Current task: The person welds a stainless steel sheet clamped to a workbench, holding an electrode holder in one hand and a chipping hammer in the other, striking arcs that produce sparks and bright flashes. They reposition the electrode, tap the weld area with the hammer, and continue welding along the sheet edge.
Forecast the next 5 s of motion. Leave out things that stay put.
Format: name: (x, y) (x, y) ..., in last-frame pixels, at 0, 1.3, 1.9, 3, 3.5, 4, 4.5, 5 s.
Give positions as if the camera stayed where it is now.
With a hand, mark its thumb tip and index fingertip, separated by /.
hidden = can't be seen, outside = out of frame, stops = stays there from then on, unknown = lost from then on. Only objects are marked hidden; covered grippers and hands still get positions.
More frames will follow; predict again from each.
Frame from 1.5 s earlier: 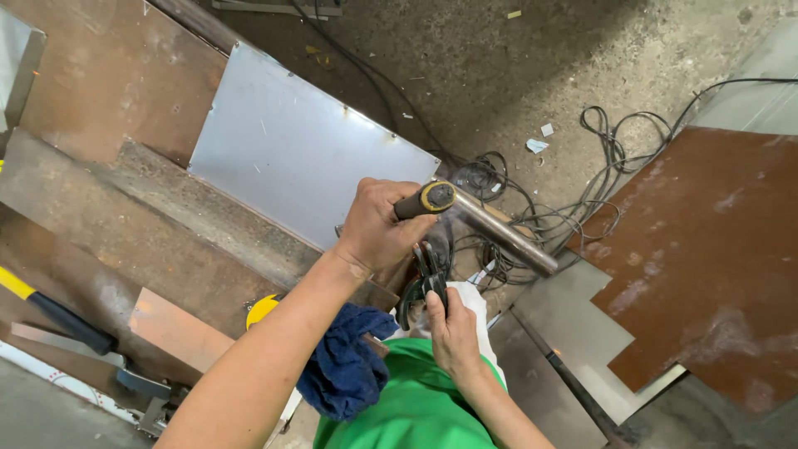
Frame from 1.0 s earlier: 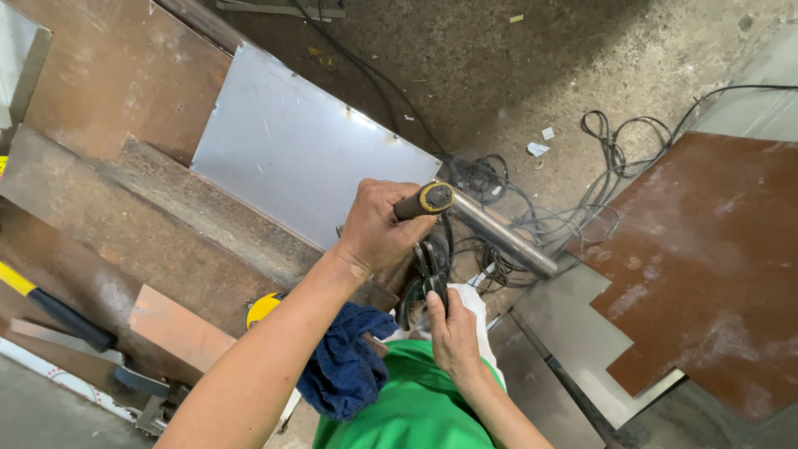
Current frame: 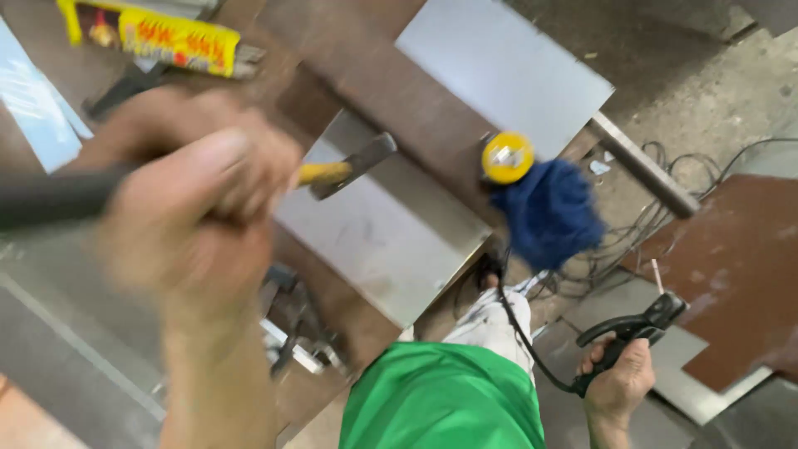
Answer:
small hammer with yellow and black handle: (231, 183) (292, 222) (289, 228) (282, 255) (287, 263) (297, 258) (298, 263) (291, 247)
black electrode holder with welding rod: (630, 334) outside outside (327, 382) (315, 339) (317, 324) (312, 327) (317, 320)
left hand: (211, 145)/(210, 214) (332, 239)/(340, 236) (311, 259)/(313, 245) (311, 276)/(302, 267) (319, 282)/(285, 273) (316, 281)/(306, 272) (318, 281)/(301, 271) (310, 261)/(309, 265)
right hand: (638, 341)/(603, 339) outside outside (313, 397)/(319, 402) (306, 354)/(325, 356) (309, 336)/(329, 342) (306, 339)/(329, 341) (308, 333)/(329, 339)

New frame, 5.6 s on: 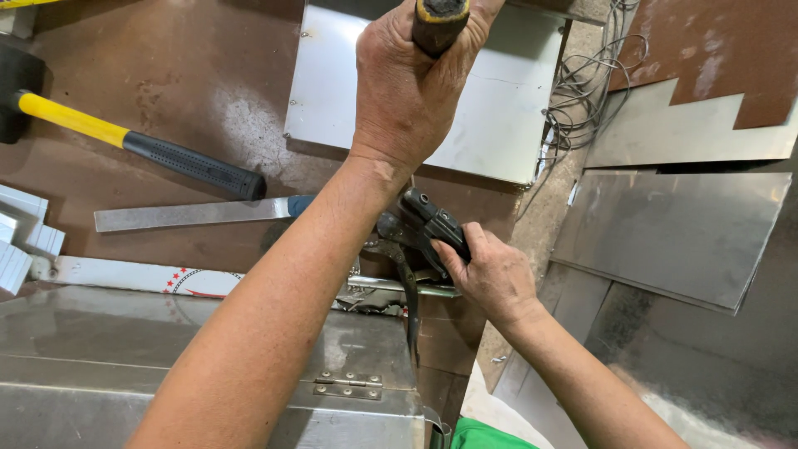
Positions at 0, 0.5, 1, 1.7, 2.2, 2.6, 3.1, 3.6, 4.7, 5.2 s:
small hammer with yellow and black handle: (436, 32) (434, 32) (434, 31) (437, 39) (450, 69) (510, 116) (563, 160) (584, 148) (571, 164) (562, 106)
black electrode holder with welding rod: (439, 224) (438, 220) (438, 225) (451, 235) (494, 254) (500, 253) (506, 258) (505, 259) (499, 264) (495, 271)
left hand: (488, 18)/(471, 46) (486, 16)/(472, 36) (483, 13)/(462, 42) (500, 7)/(465, 64) (525, 25)/(465, 95) (585, 86)/(513, 137) (639, 153)/(567, 177) (657, 153)/(614, 157) (646, 179)/(573, 181) (618, 113)/(549, 135)
right hand: (437, 246)/(466, 243) (436, 243)/(466, 241) (438, 244)/(465, 232) (452, 254)/(472, 250) (493, 272)/(513, 276) (496, 269)/(516, 274) (499, 268)/(518, 271) (497, 270)/(517, 275) (490, 271)/(505, 270) (493, 283)/(508, 285)

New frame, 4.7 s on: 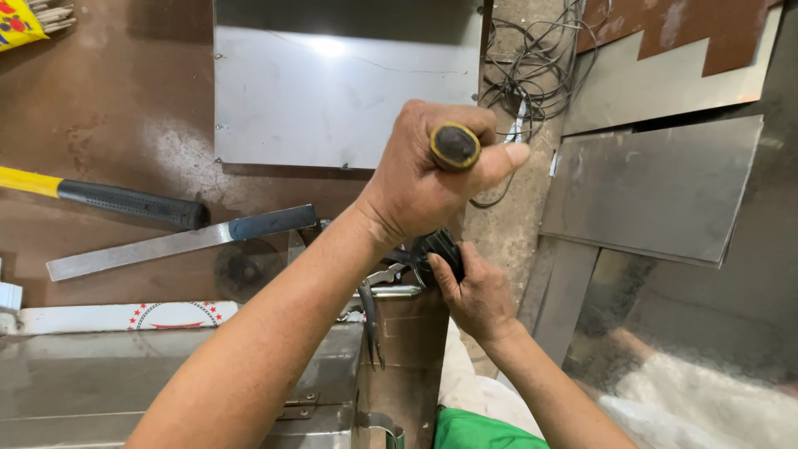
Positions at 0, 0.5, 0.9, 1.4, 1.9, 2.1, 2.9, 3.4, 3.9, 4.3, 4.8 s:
small hammer with yellow and black handle: (449, 150) (425, 92) (463, 108) (487, 117) (479, 111) (478, 108) (476, 107) stops
left hand: (519, 155)/(457, 166) (481, 90)/(421, 123) (515, 86)/(461, 119) (534, 103)/(488, 112) (525, 102)/(490, 98) (527, 100)/(491, 100) (525, 96)/(492, 98) (523, 94)/(485, 107) (522, 93)/(481, 106) (518, 88)/(479, 99) (517, 88)/(479, 99)

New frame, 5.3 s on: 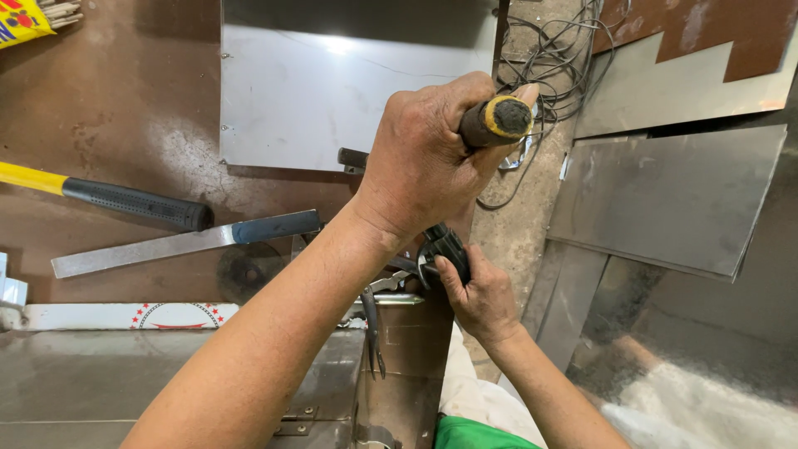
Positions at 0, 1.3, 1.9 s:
small hammer with yellow and black handle: (485, 126) (459, 150) (393, 145)
black electrode holder with welding rod: (448, 249) (490, 275) (494, 286)
left hand: (533, 120)/(495, 118) (519, 127)/(464, 149) (451, 111)/(409, 171)
right hand: (439, 260)/(457, 256) (484, 293)/(487, 287) (490, 302)/(493, 294)

